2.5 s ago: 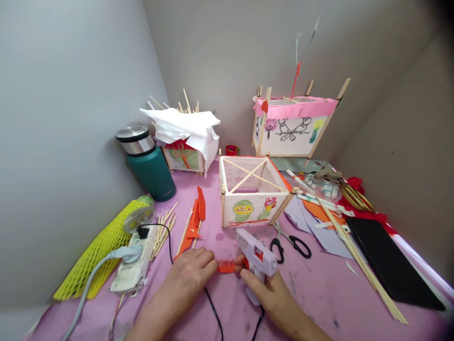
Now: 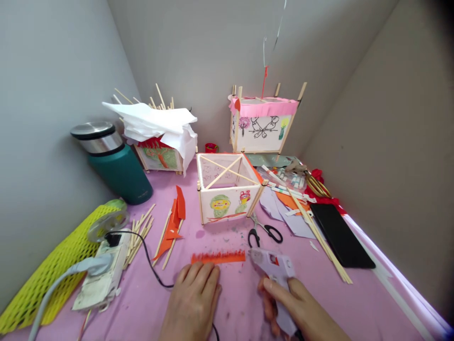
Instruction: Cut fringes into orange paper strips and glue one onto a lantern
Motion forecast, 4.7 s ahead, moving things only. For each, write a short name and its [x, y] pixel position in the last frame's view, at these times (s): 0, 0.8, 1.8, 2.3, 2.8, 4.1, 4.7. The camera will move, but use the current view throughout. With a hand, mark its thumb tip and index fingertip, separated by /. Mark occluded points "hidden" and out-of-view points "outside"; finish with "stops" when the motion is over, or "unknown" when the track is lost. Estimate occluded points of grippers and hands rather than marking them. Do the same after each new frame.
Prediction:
lavender hot glue gun: [275, 270] [271, 274] [274, 276] [278, 273] [224, 269] [215, 272] [215, 272]
fringed orange paper strip: [219, 257] [219, 257] [219, 257] [219, 257] [219, 257] [232, 259] [232, 259]
left hand: [216, 284]/[222, 272] [191, 285]/[199, 270] [194, 281]/[198, 268] [194, 281]/[199, 268] [188, 287]/[193, 274] [177, 275]/[192, 262] [178, 271]/[193, 261]
right hand: [264, 275]/[258, 291] [262, 281]/[266, 305] [261, 284]/[268, 310] [265, 283]/[276, 321] [212, 286]/[214, 304] [203, 292]/[205, 306] [203, 293]/[206, 309]

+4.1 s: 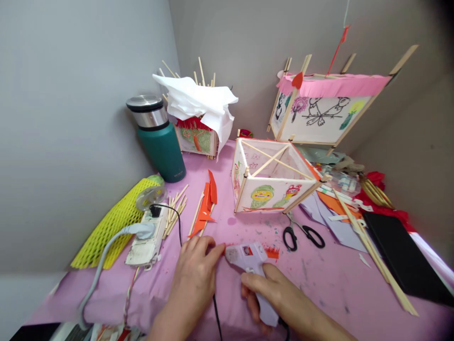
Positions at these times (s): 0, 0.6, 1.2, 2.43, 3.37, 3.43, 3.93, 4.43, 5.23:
lavender hot glue gun: [253, 261] [253, 262] [266, 267] [194, 204] [197, 210] stops
fringed orange paper strip: [270, 253] [270, 253] [235, 250] [248, 250] [267, 247] [276, 245] [311, 200] [308, 184] [306, 181]
left hand: [212, 255]/[226, 246] [213, 251]/[227, 245] [213, 252]/[227, 246] [203, 228]/[193, 242] [248, 258]/[259, 258] [254, 252]/[264, 254] [303, 196]/[305, 205] [297, 180]/[295, 187] [293, 175]/[294, 184]
right hand: [242, 278]/[243, 292] [241, 279]/[244, 295] [251, 279]/[262, 313] [271, 245]/[264, 245] [305, 252]/[297, 249] [305, 250]/[299, 243] [329, 203]/[314, 197] [322, 187]/[314, 202] [318, 186]/[309, 200]

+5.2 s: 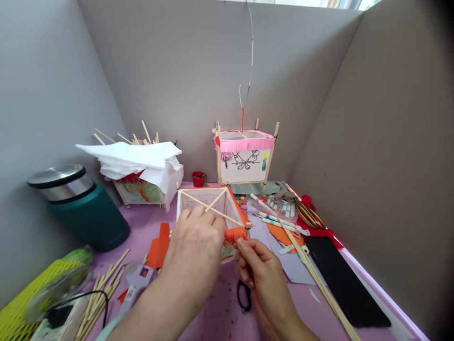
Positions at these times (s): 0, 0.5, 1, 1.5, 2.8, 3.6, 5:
fringed orange paper strip: [230, 235] [241, 233] [185, 244] [206, 240] [199, 238] [177, 247] [210, 239]
left hand: [216, 232]/[220, 239] [239, 233]/[239, 237] [243, 234]/[242, 235] [177, 240]/[182, 230] [172, 246]/[171, 241] [172, 247]/[171, 243] [186, 269]/[200, 242]
right hand: [239, 239]/[238, 254] [238, 240]/[236, 256] [241, 239]/[239, 256] [241, 257]/[237, 261] [186, 234]/[181, 239] [182, 238]/[178, 244] [239, 253]/[224, 233]

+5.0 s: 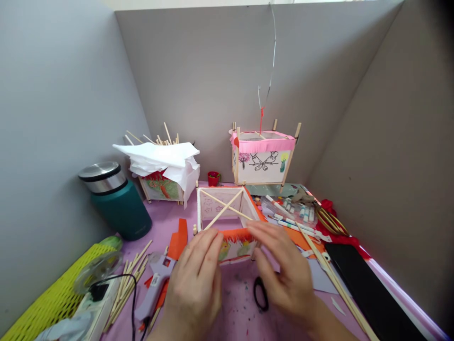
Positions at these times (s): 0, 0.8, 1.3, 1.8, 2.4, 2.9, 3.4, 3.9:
paper lantern with crossed sticks: [227, 224] [227, 224] [226, 227] [227, 228] [232, 228] [232, 229] [231, 230] [228, 235]
left hand: [209, 261]/[222, 238] [218, 259]/[235, 235] [221, 235]/[227, 235] [216, 234]/[225, 228] [222, 239]/[235, 234] [224, 239]/[235, 237] [220, 240]/[235, 234] [200, 239]/[210, 229]
right hand: [260, 251]/[247, 231] [253, 257]/[238, 231] [234, 235]/[229, 234] [246, 234]/[234, 228] [243, 258]/[240, 243] [225, 256]/[222, 259] [220, 280]/[217, 286] [277, 245]/[272, 230]

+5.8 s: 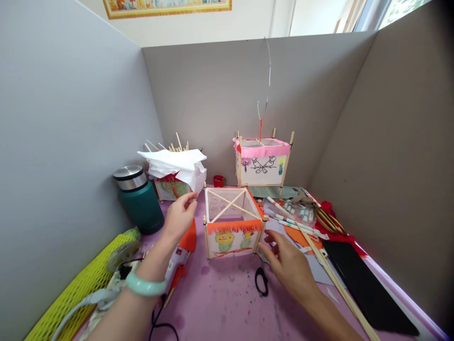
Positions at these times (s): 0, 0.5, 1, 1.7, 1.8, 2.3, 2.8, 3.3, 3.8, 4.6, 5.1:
fringed orange paper strip: [234, 226] [249, 215] [264, 218] stops
plain orange paper strip: [189, 238] [189, 238] [189, 238] [188, 224] [184, 217] [210, 236] [227, 229] stops
left hand: [196, 203]/[199, 194] [199, 202]/[200, 198] [194, 229]/[195, 222] [191, 216]/[188, 221] [186, 211]/[182, 217] [210, 234]/[213, 248] [223, 227]/[229, 242] stops
right hand: [263, 243]/[264, 235] [259, 221]/[257, 223] [265, 218]/[261, 213] [275, 244]/[271, 244] [275, 243]/[272, 242] [284, 241]/[279, 237] [277, 248]/[271, 245] [275, 252]/[269, 246] [273, 253]/[267, 248] [265, 263]/[259, 262] [260, 267]/[258, 264]

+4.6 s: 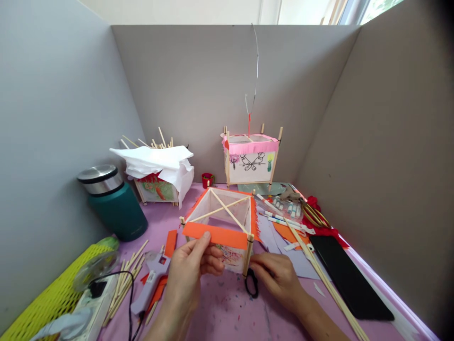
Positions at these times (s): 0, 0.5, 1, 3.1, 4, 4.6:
lavender hot glue gun: [155, 270] [155, 270] [155, 270] hidden [155, 270] [150, 248]
plain orange paper strip: [216, 236] [215, 236] [216, 235] [157, 235] [213, 288] [213, 288]
left hand: [213, 232]/[218, 250] [210, 232]/[216, 249] [212, 230]/[218, 248] [161, 243]/[166, 259] [146, 294]/[146, 283] [140, 261]/[148, 257]
right hand: [254, 265]/[248, 263] [250, 269]/[248, 265] [250, 268]/[247, 266] [238, 248]/[244, 251] [220, 305]/[233, 325] [222, 304]/[236, 322]

